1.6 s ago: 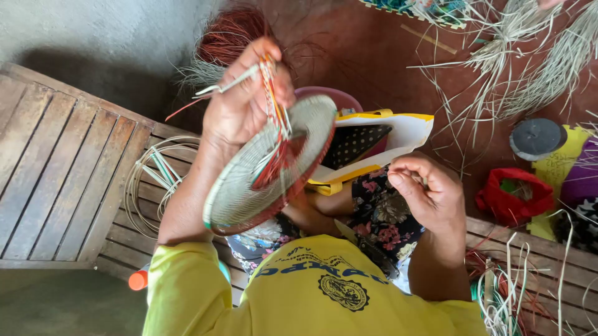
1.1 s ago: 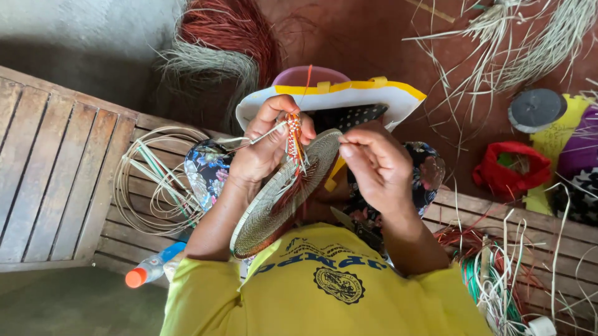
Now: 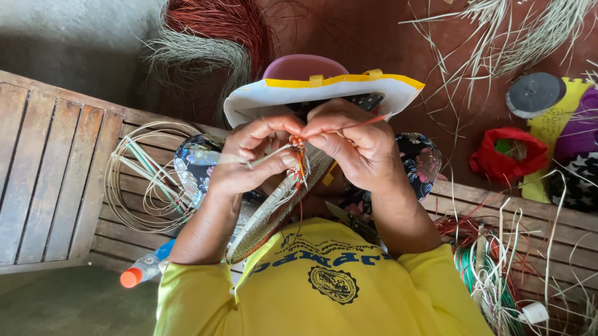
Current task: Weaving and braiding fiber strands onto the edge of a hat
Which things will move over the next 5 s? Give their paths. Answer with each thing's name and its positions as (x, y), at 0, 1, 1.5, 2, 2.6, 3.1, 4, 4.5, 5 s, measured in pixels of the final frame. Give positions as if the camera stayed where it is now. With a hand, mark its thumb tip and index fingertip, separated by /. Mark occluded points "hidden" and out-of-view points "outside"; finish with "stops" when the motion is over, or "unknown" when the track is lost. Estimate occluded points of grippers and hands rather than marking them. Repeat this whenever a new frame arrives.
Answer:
left hand: (296, 159)/(301, 129) (301, 157)/(308, 138) (308, 163)/(313, 153) (309, 166)/(304, 158) (317, 180)/(318, 150) (317, 179)/(321, 159) (316, 183)/(319, 161) (322, 182)/(322, 160) (324, 183)/(324, 160)
right hand: (316, 136)/(307, 131) (324, 171)/(311, 169) (319, 167)/(314, 163) (332, 159)/(318, 153) (342, 163)/(322, 155) (338, 165)/(329, 158) (336, 165)/(324, 160) (338, 164)/(324, 158) (336, 172)/(330, 159)

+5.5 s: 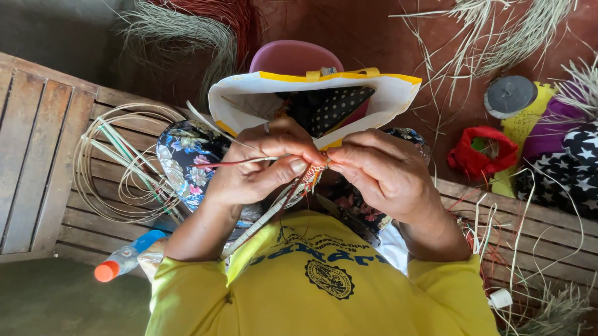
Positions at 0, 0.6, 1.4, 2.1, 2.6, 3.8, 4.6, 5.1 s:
left hand: (305, 162)/(321, 159) (308, 161)/(320, 163) (300, 161)/(310, 164) (279, 182)/(272, 181) (286, 167)/(276, 171) (292, 158)/(283, 161) (288, 153)/(284, 156) (280, 152)/(276, 157)
right hand: (335, 160)/(329, 153) (332, 158)/(325, 158) (326, 157)/(320, 155) (319, 157)/(313, 155) (313, 163)/(312, 156) (313, 159)/(313, 150) (307, 162)/(309, 150) (304, 158)/(304, 149)

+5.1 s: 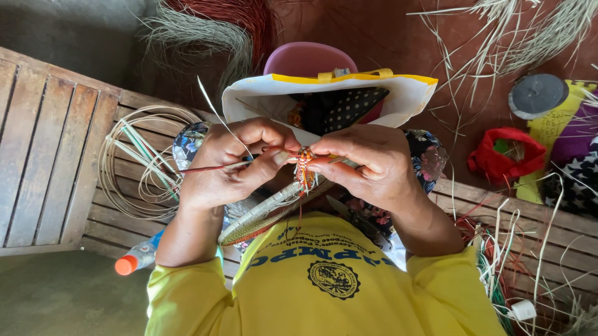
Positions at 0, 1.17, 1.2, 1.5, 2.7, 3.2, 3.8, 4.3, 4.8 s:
round woven fiber piece with braided end: (283, 200) (287, 196) (287, 195) (291, 193) (294, 188) (289, 192) (290, 195) (290, 191) (285, 192)
left hand: (286, 153)/(283, 158) (313, 165)/(304, 121) (313, 163)/(304, 118) (314, 164)/(312, 139) (307, 136)/(318, 117) (303, 141)/(308, 121) (305, 148)/(307, 133) (302, 145)/(303, 123) (291, 157)/(290, 136)
right hand: (310, 160)/(310, 151) (331, 149)/(327, 152) (336, 150)/(332, 151) (360, 148)/(363, 151) (311, 170)/(316, 173) (304, 160)/(316, 160) (314, 165)/(315, 168) (308, 157)/(308, 164) (297, 159)/(300, 169)

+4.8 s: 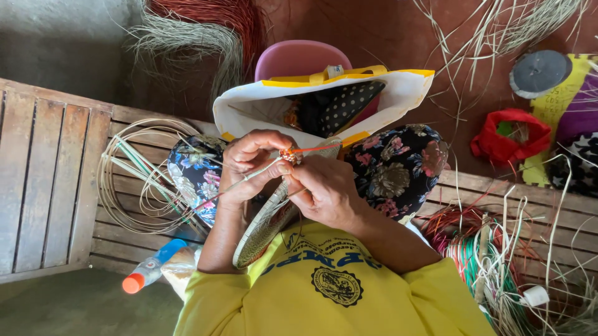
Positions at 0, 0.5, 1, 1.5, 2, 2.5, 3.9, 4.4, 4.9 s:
left hand: (283, 165)/(281, 144) (269, 148)/(269, 129) (273, 139)/(277, 125) (275, 134)/(278, 122) (281, 147)/(284, 126) (269, 139)/(275, 126) (265, 147)/(270, 131) (254, 134)/(262, 127) (263, 137)/(270, 121)
right hand: (288, 171)/(292, 180) (287, 163)/(292, 179) (277, 175)/(281, 185) (281, 159)/(286, 158) (283, 172)/(289, 182) (280, 168)/(279, 179) (276, 165)/(276, 176) (287, 164)/(276, 160) (276, 166)/(279, 159)

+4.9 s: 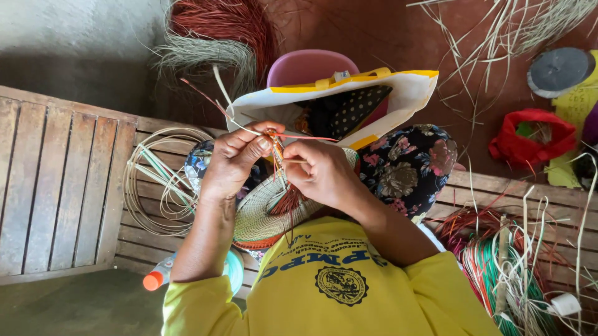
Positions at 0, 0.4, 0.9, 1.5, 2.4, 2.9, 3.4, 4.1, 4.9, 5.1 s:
round woven fiber piece with braided end: (287, 200) (290, 197) (291, 200) (291, 200) (322, 198) (325, 180) (322, 175) (321, 180) (318, 175) (318, 176)
left hand: (271, 138)/(277, 123) (276, 139)/(283, 125) (277, 141)/(286, 128) (286, 150)/(291, 134) (306, 144)/(317, 128) (303, 141)/(320, 129) (299, 137)/(321, 137) (298, 153)/(309, 138) (290, 149)/(308, 143) (301, 157)/(308, 144)
right hand: (284, 165)/(286, 158) (292, 160)/(291, 153) (292, 158)/(293, 150) (293, 164)/(288, 162) (400, 134)/(395, 125) (324, 173)/(312, 175) (318, 169)/(318, 149) (306, 165)/(308, 168) (308, 168)/(314, 174) (310, 175)/(324, 184)

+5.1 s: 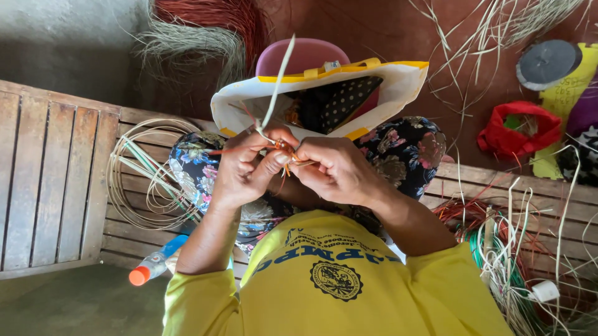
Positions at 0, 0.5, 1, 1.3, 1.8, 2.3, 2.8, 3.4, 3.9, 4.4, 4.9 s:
round woven fiber piece with braided end: (304, 172) (303, 169) (303, 178) (305, 175) (305, 177) (317, 189) (323, 182) (315, 139) (309, 141) (307, 146) (302, 144)
small knife: hidden hidden hidden hidden hidden hidden hidden (359, 210) (362, 210) (417, 171) (360, 135)
left hand: (286, 152)/(293, 139) (272, 138)/(291, 127) (290, 144)/(298, 135) (289, 139)/(302, 129) (292, 143)/(298, 126) (293, 149)/(300, 128) (292, 144)/(287, 119) (269, 83)/(272, 85) (346, 145)/(339, 130) (331, 145)/(333, 141) (338, 147)/(335, 146)
right hand: (296, 170)/(310, 180) (300, 161)/(294, 154) (295, 153)/(302, 149) (298, 153)/(294, 153) (299, 153)/(283, 153) (289, 151)/(274, 136) (303, 148)/(296, 141) (361, 202)/(379, 209) (362, 219)/(362, 209) (411, 172)/(411, 155) (366, 135)/(351, 115)

